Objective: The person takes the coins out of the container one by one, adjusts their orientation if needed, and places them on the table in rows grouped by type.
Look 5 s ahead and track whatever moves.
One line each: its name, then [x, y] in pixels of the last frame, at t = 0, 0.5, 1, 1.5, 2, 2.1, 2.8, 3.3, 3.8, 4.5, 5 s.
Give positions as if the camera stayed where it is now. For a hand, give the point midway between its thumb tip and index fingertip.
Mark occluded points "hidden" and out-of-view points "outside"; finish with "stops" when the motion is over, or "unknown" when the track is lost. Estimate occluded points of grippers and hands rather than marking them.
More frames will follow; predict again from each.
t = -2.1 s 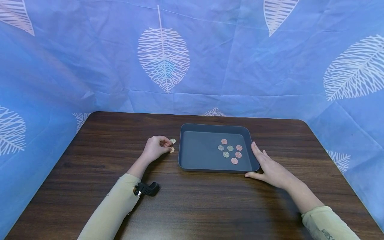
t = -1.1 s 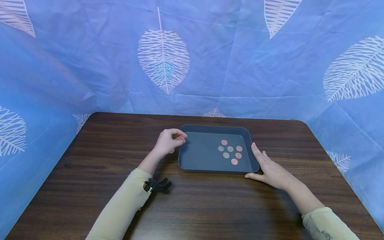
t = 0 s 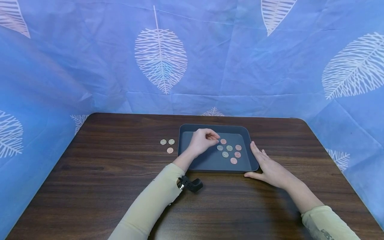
silver coin: [220, 148] [220, 148] [220, 148] [220, 148] [220, 148] [221, 148] [219, 148] [221, 146] [220, 142] [200, 136] [182, 134]
left hand: [223, 140] [228, 141] [226, 145] [226, 147] [226, 148] [225, 148] [225, 148] [226, 145] [226, 141] [206, 135] [187, 132]

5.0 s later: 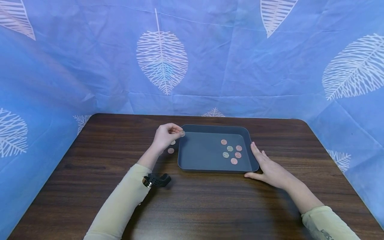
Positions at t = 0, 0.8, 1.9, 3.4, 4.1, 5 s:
silver coin: [182, 134] [164, 137] [157, 142] hidden [156, 143] [156, 143]
left hand: [188, 132] [168, 136] [161, 140] unknown

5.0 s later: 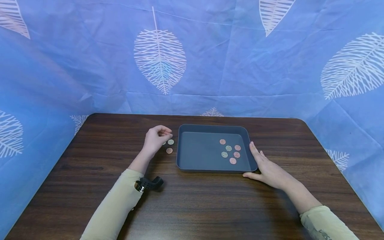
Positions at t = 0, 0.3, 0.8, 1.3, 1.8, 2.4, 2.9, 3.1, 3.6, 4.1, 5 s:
silver coin: [224, 155] [224, 155] [224, 155] [224, 155] [224, 155] [224, 155] [225, 154] [225, 154] [224, 153] [224, 152] [212, 146]
left hand: [176, 134] [191, 135] [215, 140] [225, 144] [231, 148] [232, 152] [231, 154] [230, 154] [230, 153] [229, 150] [218, 145]

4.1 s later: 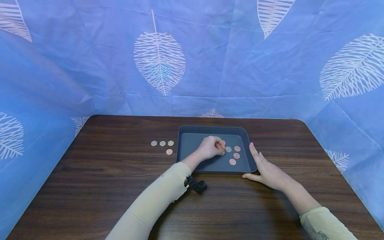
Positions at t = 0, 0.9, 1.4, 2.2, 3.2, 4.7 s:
silver coin: [223, 153] [211, 147] [201, 144] [183, 138] [164, 139] [148, 143]
left hand: [229, 151] [217, 146] [206, 142] [189, 136] [169, 137] [152, 141]

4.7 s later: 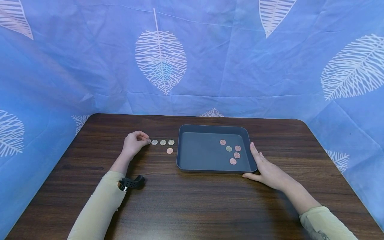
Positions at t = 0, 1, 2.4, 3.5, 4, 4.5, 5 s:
left hand: [153, 139] [151, 140] [189, 131] [238, 145] [240, 152] [241, 160] [240, 162]

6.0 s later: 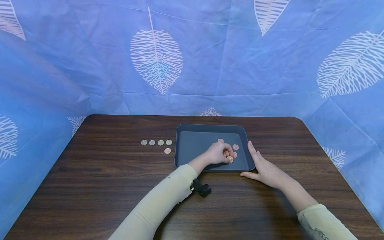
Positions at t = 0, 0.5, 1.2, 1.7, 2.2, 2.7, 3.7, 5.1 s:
copper coin: [230, 159] [230, 154] [193, 140] [172, 143] [163, 147] [160, 151] stops
left hand: [236, 159] [236, 155] [201, 139] [179, 142] [169, 145] [166, 149] [164, 149] [203, 139]

